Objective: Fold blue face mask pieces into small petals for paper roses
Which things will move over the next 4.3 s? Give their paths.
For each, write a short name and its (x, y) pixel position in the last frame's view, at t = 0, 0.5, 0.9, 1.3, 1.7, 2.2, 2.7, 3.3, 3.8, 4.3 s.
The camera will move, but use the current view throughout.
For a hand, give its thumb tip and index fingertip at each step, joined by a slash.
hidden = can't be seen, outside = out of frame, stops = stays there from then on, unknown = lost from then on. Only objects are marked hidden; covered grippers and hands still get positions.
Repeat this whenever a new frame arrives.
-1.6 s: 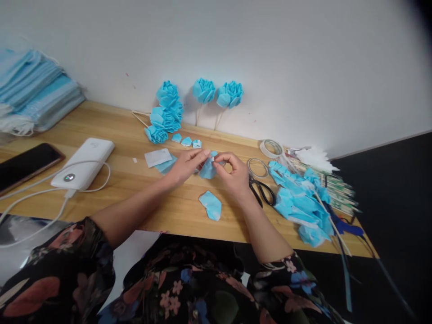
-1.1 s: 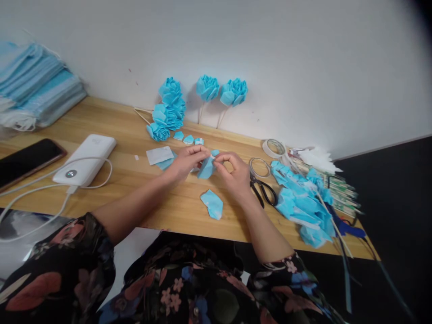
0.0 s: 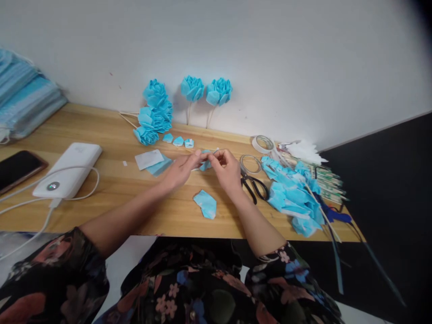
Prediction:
blue and white mask piece: (206, 159) (203, 160) (199, 164) (205, 160) (202, 166) (205, 172) (202, 170) (202, 175) (206, 169) (206, 171)
left hand: (202, 150)/(213, 159) (206, 153)/(205, 152) (203, 156)/(200, 148) (204, 160)/(205, 144) (204, 156)/(205, 147) (208, 160)/(205, 165) (205, 155)/(203, 163) (210, 165)/(202, 168) (207, 153)/(208, 164) (210, 168)/(207, 168)
right hand: (209, 156)/(213, 161) (210, 157)/(209, 160) (204, 164)/(201, 162) (210, 159)/(208, 156) (210, 159)/(208, 160) (208, 162)/(205, 164) (209, 163)/(207, 164) (205, 165)/(203, 167) (214, 159)/(213, 160) (209, 160)/(208, 152)

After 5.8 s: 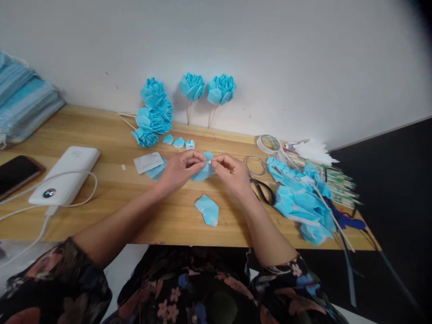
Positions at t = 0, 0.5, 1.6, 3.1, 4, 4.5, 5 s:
blue and white mask piece: (204, 167) (213, 165) (204, 158) (206, 166) (203, 169) (206, 166) (208, 170)
left hand: (208, 166)/(204, 164) (209, 171)/(210, 174) (199, 150)/(190, 151) (204, 155)/(197, 161) (204, 158)/(198, 161) (204, 158)/(196, 163) (207, 165)/(204, 166)
right hand: (212, 163)/(210, 166) (219, 156)/(219, 162) (213, 159)/(212, 164) (214, 159)/(214, 164) (211, 162)/(211, 168) (216, 158)/(213, 163) (215, 160)/(214, 167)

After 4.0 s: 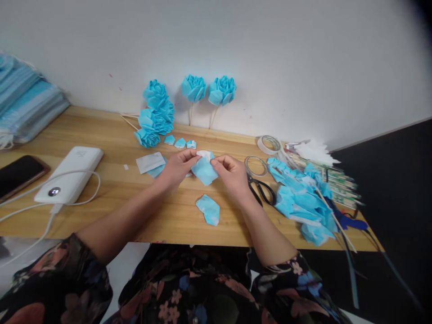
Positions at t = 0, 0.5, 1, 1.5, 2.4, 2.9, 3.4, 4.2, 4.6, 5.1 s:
blue and white mask piece: (205, 168) (207, 166) (209, 170) (212, 168) (213, 163) (212, 162) (211, 163) (210, 163) (212, 169) (208, 167)
left hand: (205, 158)/(199, 161) (205, 158)/(197, 162) (208, 164)/(205, 166) (210, 166)/(206, 162) (209, 164)/(201, 167) (208, 155)/(204, 160) (206, 164)/(200, 150) (209, 165)/(210, 157) (209, 169)/(210, 152) (208, 160)/(207, 161)
right hand: (212, 162)/(212, 168) (217, 158)/(214, 163) (215, 160)/(215, 167) (219, 157)/(219, 166) (223, 153)/(223, 163) (222, 154)/(219, 161) (221, 153)/(218, 153) (232, 148)/(226, 143) (213, 161)/(212, 162) (227, 150)/(213, 158)

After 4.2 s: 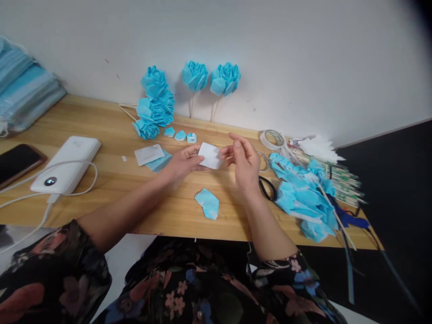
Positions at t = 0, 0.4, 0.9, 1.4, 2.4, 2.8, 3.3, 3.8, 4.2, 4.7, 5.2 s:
blue and white mask piece: (210, 156) (212, 162) (208, 160) (204, 155) (201, 153) (204, 152) (209, 156) (210, 161) (211, 164) stops
left hand: (209, 158)/(210, 150) (209, 163)/(210, 146) (208, 153)/(207, 154) (202, 146)/(202, 148) (200, 144)/(199, 145) (196, 142)/(196, 141) (212, 164)/(213, 146) (206, 158)/(210, 146) (207, 161)/(212, 147) (207, 159)/(211, 147) (207, 154)/(203, 158)
right hand: (234, 140)/(228, 136) (213, 154)/(213, 155) (228, 143)/(214, 151) (218, 150)/(216, 152) (220, 148)/(214, 155) (216, 152)/(216, 158) (217, 149)/(213, 159) (223, 147)/(219, 152) (214, 153)/(212, 160) stops

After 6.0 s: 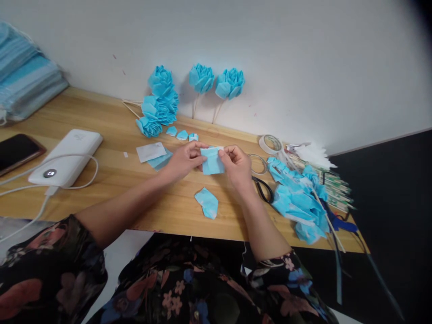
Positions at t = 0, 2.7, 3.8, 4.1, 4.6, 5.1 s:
blue and white mask piece: (213, 160) (219, 143) stops
folded blue petal: (203, 197) (209, 180) (200, 162) (194, 165) (192, 161) (189, 161)
blue and white mask square: (210, 207) (215, 187) (204, 154) (199, 156) stops
right hand: (219, 151)/(222, 156) (215, 184)/(213, 187) (198, 157)/(205, 156) (200, 155)/(200, 152) (196, 156)/(199, 158) (196, 156)/(200, 159)

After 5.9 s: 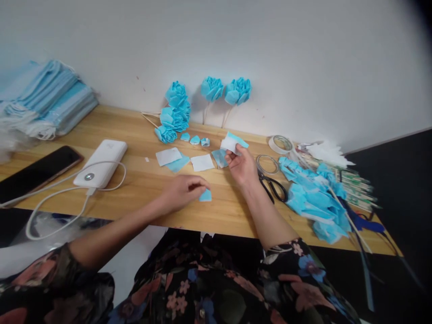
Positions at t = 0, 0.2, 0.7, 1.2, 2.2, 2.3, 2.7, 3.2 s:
folded blue petal: (205, 195) (205, 210) stops
blue and white mask square: (233, 143) (227, 148) (213, 151) (214, 154) (206, 157) (206, 157) (189, 174) (197, 191)
left hand: (205, 188)/(208, 190) (213, 194)/(218, 184) (212, 154)/(215, 146) (208, 151)/(206, 148) (202, 149)/(202, 142) (202, 149)/(202, 141) (197, 166)/(202, 163) (199, 180)/(202, 181)
right hand: (234, 144)/(236, 146) (228, 146)/(230, 148) (212, 153)/(213, 155) (220, 154)/(222, 147) (210, 165)/(209, 152) (210, 165)/(208, 153) (231, 147)/(229, 138) (237, 146)/(234, 142)

